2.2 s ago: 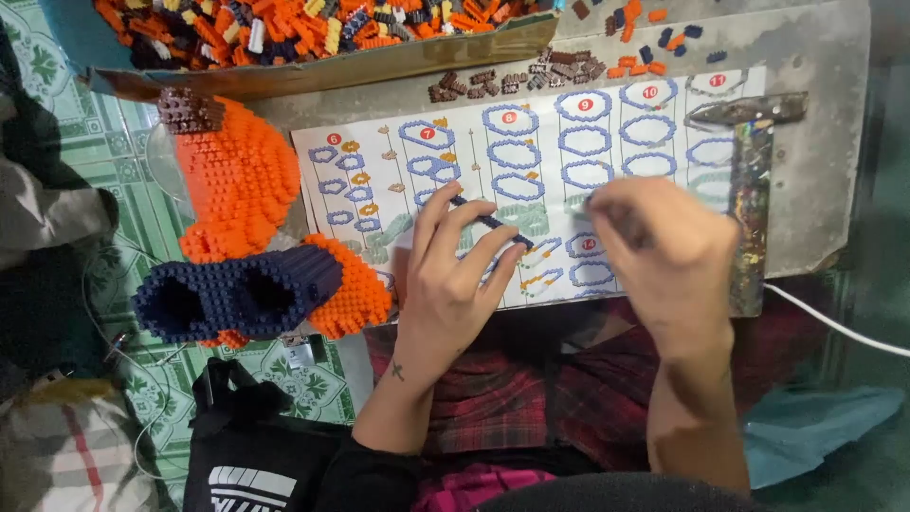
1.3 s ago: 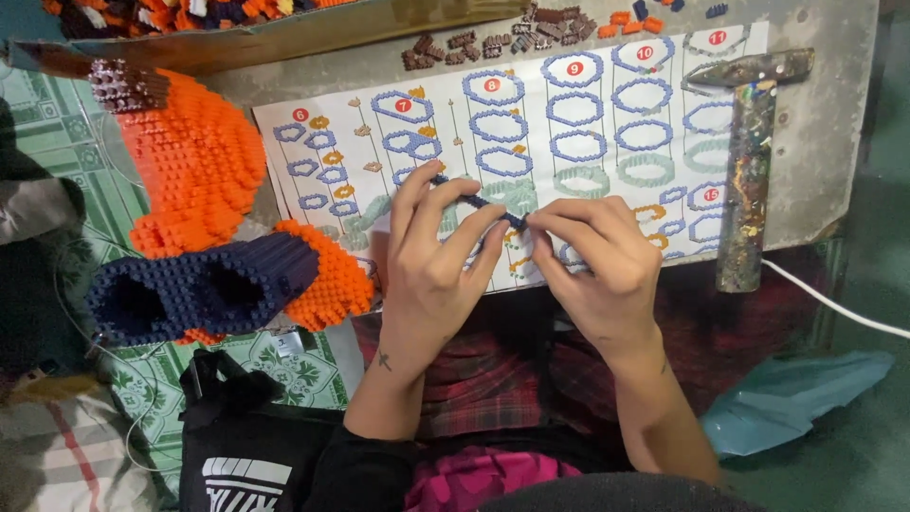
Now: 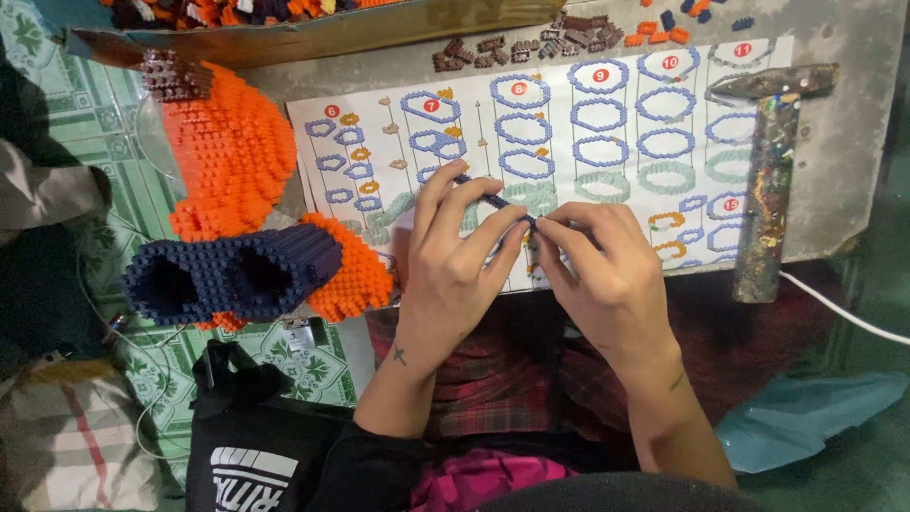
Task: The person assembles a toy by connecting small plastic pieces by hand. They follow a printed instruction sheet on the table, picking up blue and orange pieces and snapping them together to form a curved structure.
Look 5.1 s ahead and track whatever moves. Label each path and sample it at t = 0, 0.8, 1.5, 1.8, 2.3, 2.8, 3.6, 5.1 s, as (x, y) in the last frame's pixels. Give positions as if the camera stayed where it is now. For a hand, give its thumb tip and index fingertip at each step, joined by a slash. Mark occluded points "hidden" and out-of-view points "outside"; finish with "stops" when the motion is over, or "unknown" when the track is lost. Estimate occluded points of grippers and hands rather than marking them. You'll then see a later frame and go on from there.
navy brick strip assembly: (496, 201) (511, 205) (525, 221) (525, 223) (527, 226) (528, 231) (528, 229) hidden
small navy brick: hidden hidden (582, 160) (576, 164) (567, 170) (522, 183) (524, 173) hidden
left hand: (518, 229)/(519, 210) (515, 222)/(511, 197) (528, 245)/(519, 198) (532, 246)/(525, 199) (536, 251)/(523, 200) (535, 251)/(524, 203) stops
right hand: (547, 238)/(541, 222) (685, 123)/(684, 106) (594, 171)/(589, 148) (585, 199)/(570, 174) (571, 195)/(565, 179) (538, 188)/(535, 176) (537, 184)/(533, 175) (538, 202)/(530, 192)

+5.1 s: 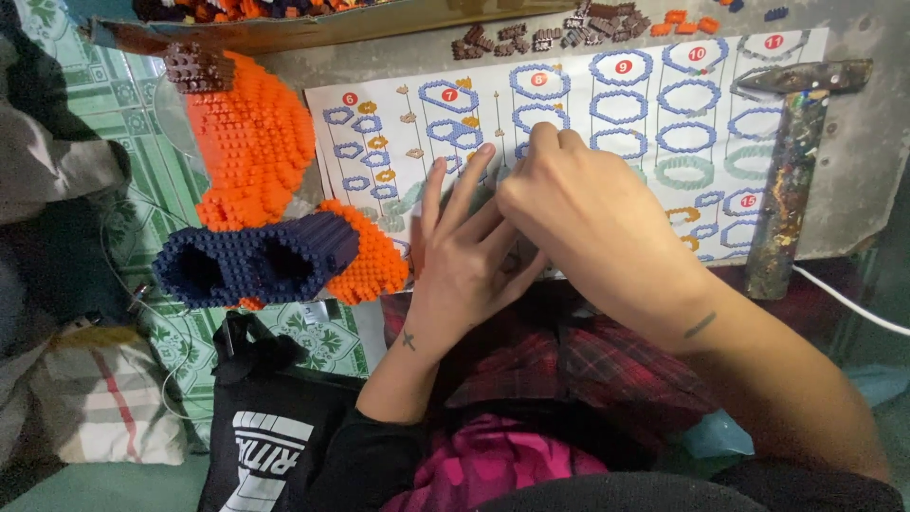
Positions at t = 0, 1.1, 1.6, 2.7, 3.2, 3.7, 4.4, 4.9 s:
navy brick strip assembly: hidden (541, 235) (539, 254) (553, 225) (546, 241) (552, 241) (539, 246) (536, 248)
small navy brick: hidden (576, 190) (556, 214) (558, 215) hidden hidden hidden hidden
left hand: (542, 246)/(536, 210) (545, 229)/(530, 163) (547, 245)/(545, 208) (555, 243)/(557, 208) (548, 229)/(549, 204) (545, 223)/(546, 192) (542, 216)/(538, 194) (547, 218)/(540, 199)
right hand: (555, 197)/(547, 186) (571, 210)/(582, 171) (567, 230)/(570, 201) (569, 232)/(571, 209) (678, 145)/(690, 108) outside (564, 204)/(559, 193) (559, 203)/(552, 193)

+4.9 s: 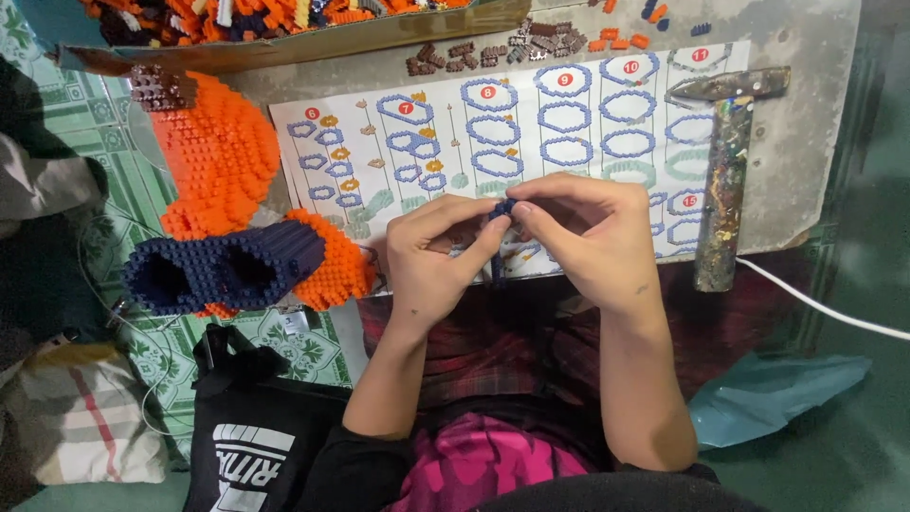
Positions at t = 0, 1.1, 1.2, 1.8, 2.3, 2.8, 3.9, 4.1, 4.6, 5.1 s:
navy brick strip assembly: (498, 250) (499, 244) (497, 246) (497, 246) (492, 244) (495, 250) (493, 217) (492, 217) (508, 236) (509, 236)
small navy brick: hidden hidden hidden hidden (529, 163) (499, 203) (494, 204) (493, 205) hidden hidden
left hand: (507, 221)/(499, 203) (500, 224)/(494, 204) (506, 218)/(495, 208) (502, 215)/(495, 213) (494, 213)/(493, 207) (500, 214)/(503, 195) (503, 211)/(501, 204) (496, 208)/(500, 208) (484, 211)/(481, 192) (485, 223)/(482, 206)
right hand: (518, 206)/(510, 197) outside outside outside (535, 165)/(535, 151) (509, 191)/(506, 194) (516, 189)/(500, 199) (513, 190)/(498, 200) (615, 30)/(618, 3) outside

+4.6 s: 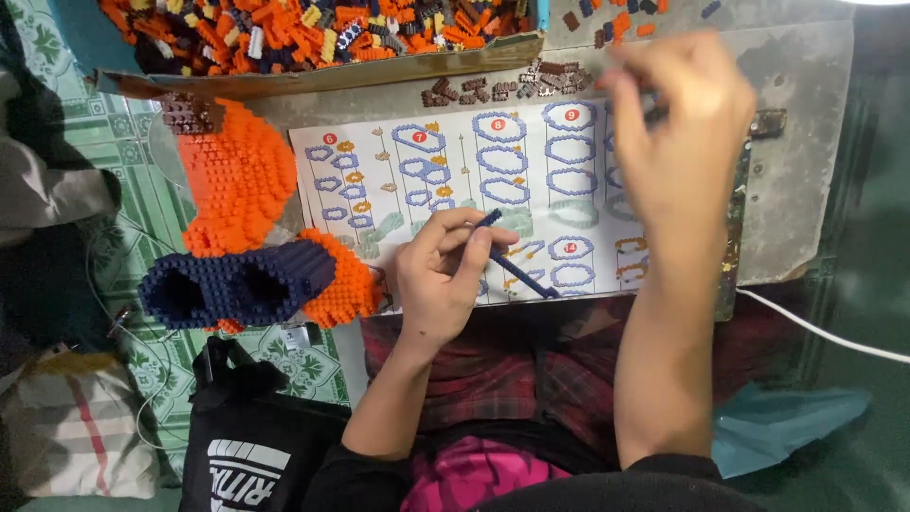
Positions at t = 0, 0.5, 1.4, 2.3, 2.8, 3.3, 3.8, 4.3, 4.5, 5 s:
navy brick strip assembly: (509, 262) (510, 262) (508, 255) (505, 258) (503, 258) (504, 259) (502, 256) (499, 275) (498, 276) (495, 263)
left hand: (487, 237)/(484, 219) (487, 249)/(485, 233) (488, 233)/(492, 208) (496, 238)/(491, 216) (495, 236)/(493, 215) (491, 236)/(492, 218) (488, 237)/(489, 225) (488, 259)/(491, 244) (489, 264)/(491, 248) (483, 234)/(482, 215)
right hand: (612, 75)/(615, 52) (601, 6)/outside (511, 229)/(514, 211) (507, 232)/(510, 216) (506, 232)/(513, 216) (502, 234)/(511, 217) (500, 233)/(504, 215) (573, 10)/outside (573, 10)/outside (533, 209)/(535, 190)

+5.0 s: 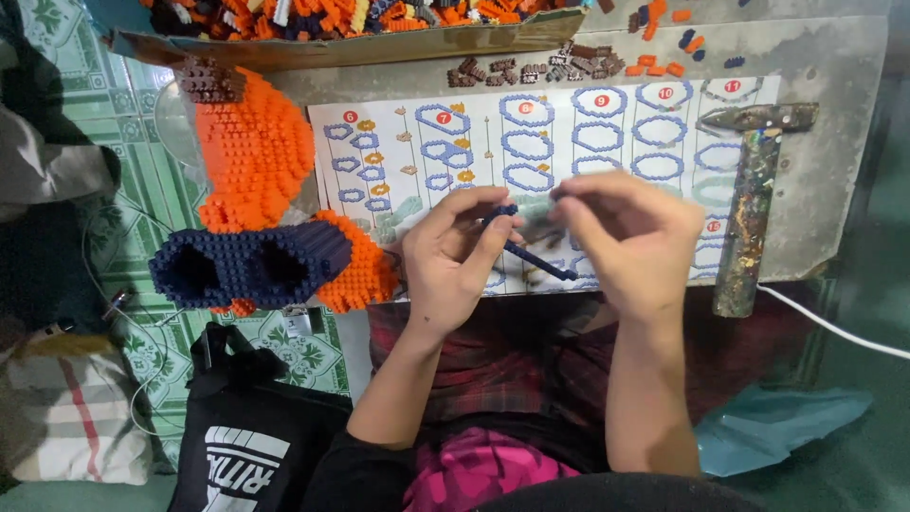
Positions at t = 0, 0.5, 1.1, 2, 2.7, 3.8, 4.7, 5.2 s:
navy brick strip assembly: (523, 252) (527, 253) (527, 255) (526, 251) (557, 260) (543, 253) (537, 256) (538, 258)
small navy brick: (556, 193) (529, 216) (528, 215) (524, 216) hidden hidden hidden hidden
small navy brick: hidden hidden hidden hidden hidden (563, 216) (537, 214) (540, 218)
left hand: (512, 222)/(512, 202) (520, 224)/(516, 201) (523, 228)/(517, 205) (525, 228)/(521, 210) (551, 227)/(537, 184) (541, 225)/(545, 205) (535, 227)/(530, 202) (540, 228)/(536, 207)
right hand: (564, 199)/(567, 179) (535, 221)/(538, 209) (533, 221)/(536, 206) (529, 219)/(533, 206) (729, 95)/(738, 73) (565, 218)/(567, 212) (550, 218)/(546, 213) (551, 219)/(547, 216)

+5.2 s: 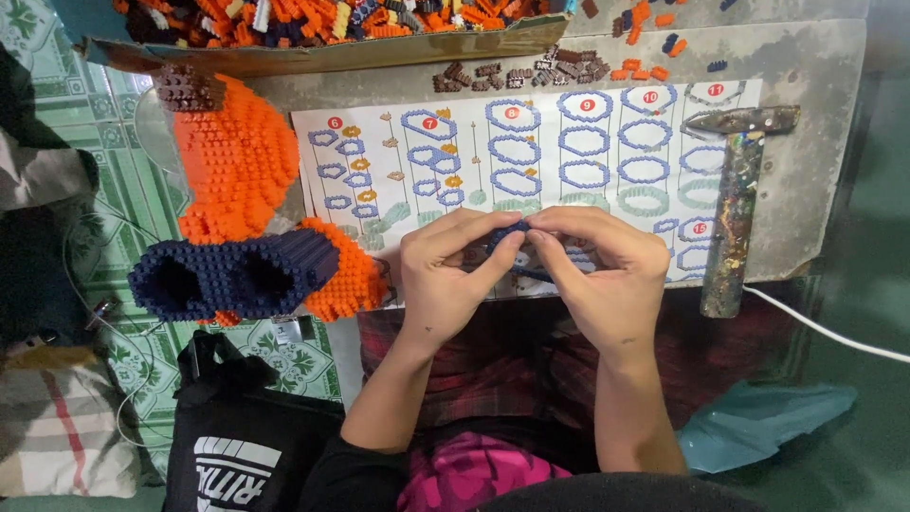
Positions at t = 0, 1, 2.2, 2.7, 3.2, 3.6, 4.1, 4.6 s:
small navy brick: hidden hidden hidden hidden hidden hidden (553, 228) (533, 230)
right hand: (532, 227)/(528, 224) (536, 234)/(536, 235) outside outside (691, 1)/outside (589, 203)/(587, 174) (552, 240)/(563, 214) (545, 246)/(540, 219)

